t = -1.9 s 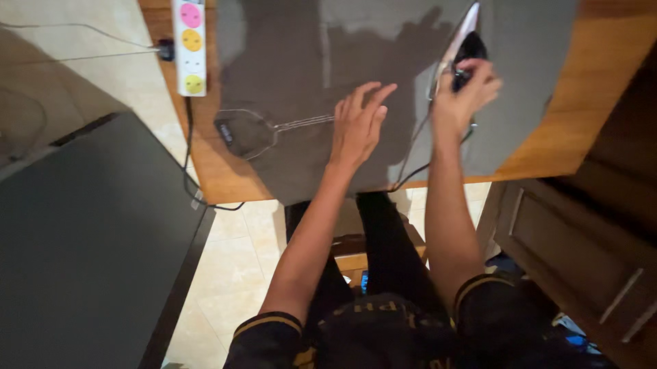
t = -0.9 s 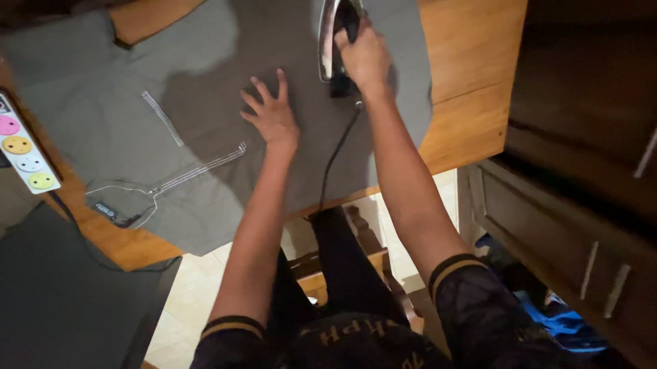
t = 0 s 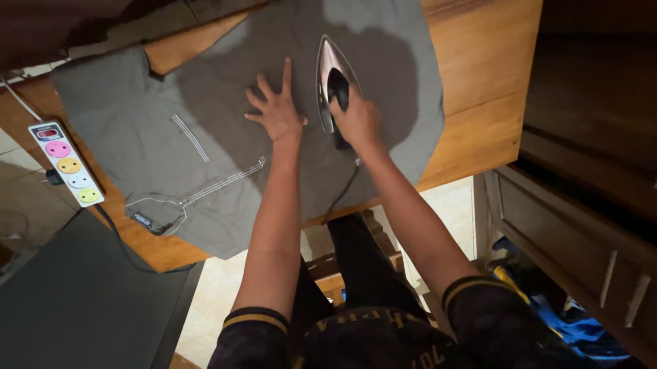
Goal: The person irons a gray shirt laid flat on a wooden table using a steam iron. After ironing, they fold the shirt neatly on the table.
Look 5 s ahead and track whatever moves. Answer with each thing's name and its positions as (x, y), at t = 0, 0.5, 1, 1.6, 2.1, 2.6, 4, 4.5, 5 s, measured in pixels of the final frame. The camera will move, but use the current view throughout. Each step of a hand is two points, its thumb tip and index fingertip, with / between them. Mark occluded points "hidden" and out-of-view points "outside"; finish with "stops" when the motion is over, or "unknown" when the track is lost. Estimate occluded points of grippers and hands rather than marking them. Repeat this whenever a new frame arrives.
black and silver iron: (337, 90) (344, 57) (393, 53) (405, 60) (418, 94) (404, 110) (51, 310) (87, 254) (112, 241)
gray shirt: (257, 118) (257, 118) (257, 118) (257, 118) (257, 118) (257, 118) (257, 118) (240, 104) (232, 120)
left hand: (303, 123)/(285, 59) (308, 124)/(288, 61) (310, 124)/(288, 61) (311, 123)/(287, 61) (375, 139)/(371, 111) (395, 161)/(389, 134) (86, 305)/(82, 300) (120, 254)/(112, 251) (145, 242)/(139, 241)
right hand: (333, 98)/(347, 84) (339, 60)/(357, 56) (397, 43)/(413, 44) (407, 57)/(418, 56) (417, 96)/(428, 96) (409, 98)/(418, 101) (149, 233)/(124, 207) (190, 174)/(182, 163) (184, 186)/(179, 173)

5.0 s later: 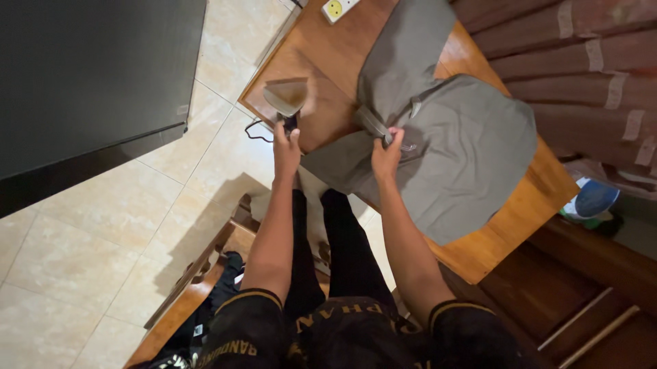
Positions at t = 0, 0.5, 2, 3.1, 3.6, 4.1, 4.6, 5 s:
black and silver iron: (287, 105) (532, 94) stops
gray shirt: (441, 138) (434, 149) outside outside (621, 243) outside (653, 162) outside
left hand: (295, 129)/(284, 120) (326, 166)/(316, 143) outside outside (601, 214)/outside outside outside outside
right hand: (379, 137)/(390, 129) (406, 157)/(420, 141) outside outside outside outside outside outside

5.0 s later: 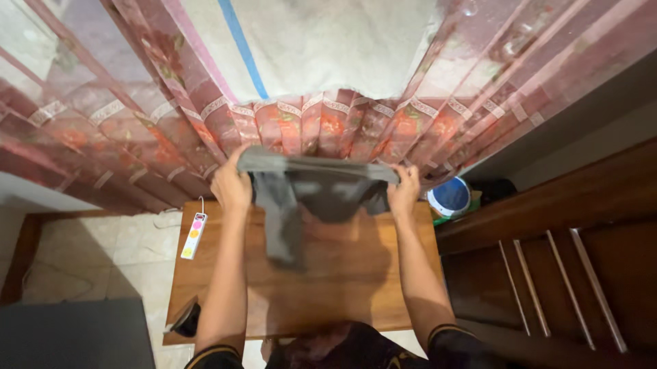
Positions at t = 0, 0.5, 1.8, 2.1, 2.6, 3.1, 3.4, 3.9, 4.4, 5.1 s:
gray shirt: (316, 190) (311, 192) (301, 264) (288, 276) (288, 276) (288, 276) (288, 276) (283, 285) (273, 282) (289, 290)
left hand: (241, 174)/(245, 147) (237, 234)/(249, 212) (279, 317)/(278, 302) (282, 325)/(283, 311) (284, 325)/(285, 309) (261, 330)/(259, 320) (238, 342)/(205, 342) (239, 346)/(232, 345) (255, 338)/(249, 321) (258, 336)/(256, 334)
right hand: (394, 181)/(391, 167) (398, 201)/(387, 189) (326, 319)/(331, 298) (322, 334)/(333, 311) (349, 324)/(358, 306) (307, 325)/(307, 309) (289, 337)/(294, 321) (274, 344)/(281, 344) (261, 357)/(267, 333) (319, 328)/(313, 319)

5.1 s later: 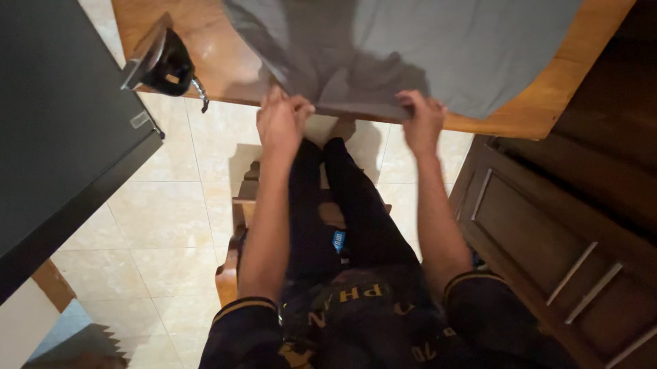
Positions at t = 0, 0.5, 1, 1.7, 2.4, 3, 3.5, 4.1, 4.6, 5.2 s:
gray shirt: (390, 43) (384, 31) (386, 36) (375, 37) (375, 37) (375, 37) (375, 37) (366, 45) (370, 49) (378, 28)
left hand: (310, 110)/(306, 106) (303, 52)/(298, 28) (345, 92)/(324, 82) (317, 78)/(307, 71) (332, 69)/(320, 38) (305, 27)/outside (366, 70)/(379, 34) (346, 127)/(353, 113) (354, 105)/(355, 100) (355, 82)/(348, 78)
right hand: (405, 112)/(400, 98) (428, 60)/(445, 38) (437, 36)/(460, 13) (434, 72)/(453, 59) (388, 61)/(397, 32) (370, 73)/(373, 45) (438, 86)/(449, 66) (412, 125)/(409, 103) (419, 113)/(419, 97) (450, 97)/(444, 79)

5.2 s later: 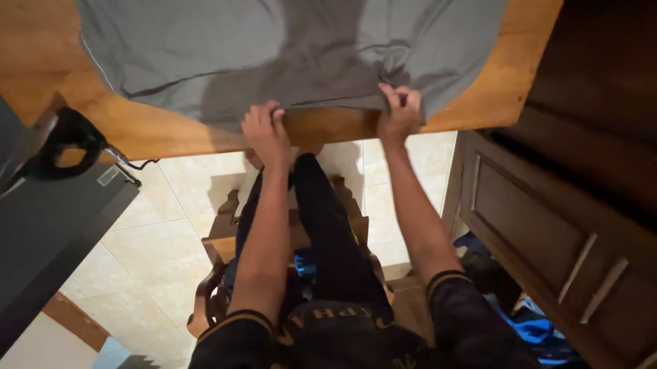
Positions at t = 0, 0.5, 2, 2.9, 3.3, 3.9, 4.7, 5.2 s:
gray shirt: (298, 46) (299, 15) (295, 28) (295, 28) (295, 28) (295, 36) outside (313, 19)
left hand: (283, 107)/(275, 104) outside (292, 71)/(277, 36) (255, 44)/(246, 6) outside (196, 5)/outside outside (203, 16)/outside
right hand: (395, 101)/(383, 85) outside (372, 42)/(384, 9) (303, 56)/(304, 13) outside outside outside outside

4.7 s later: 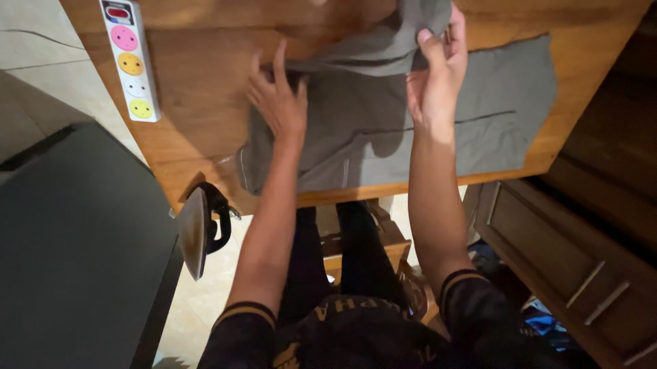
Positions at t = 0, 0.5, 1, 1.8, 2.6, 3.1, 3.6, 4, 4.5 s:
gray shirt: (390, 118) (403, 120) (388, 119) (394, 125) (400, 124) (406, 125) (408, 124) (395, 138) (376, 160)
left hand: (304, 88)/(285, 47) (314, 118)/(324, 106) (332, 135)/(323, 116) (349, 123)/(344, 113) (300, 120)/(290, 94) (348, 92)/(337, 79) (348, 87)/(340, 75) (358, 86)/(354, 71) (330, 172)/(338, 165)
right hand: (426, 42)/(445, 7) (466, 93)/(473, 86) (438, 93)/(443, 88) (455, 85)/(457, 75) (389, 98)/(391, 74) (378, 66)/(370, 55) (410, 69)/(413, 43) (460, 103)/(463, 82) (483, 150)/(486, 143)

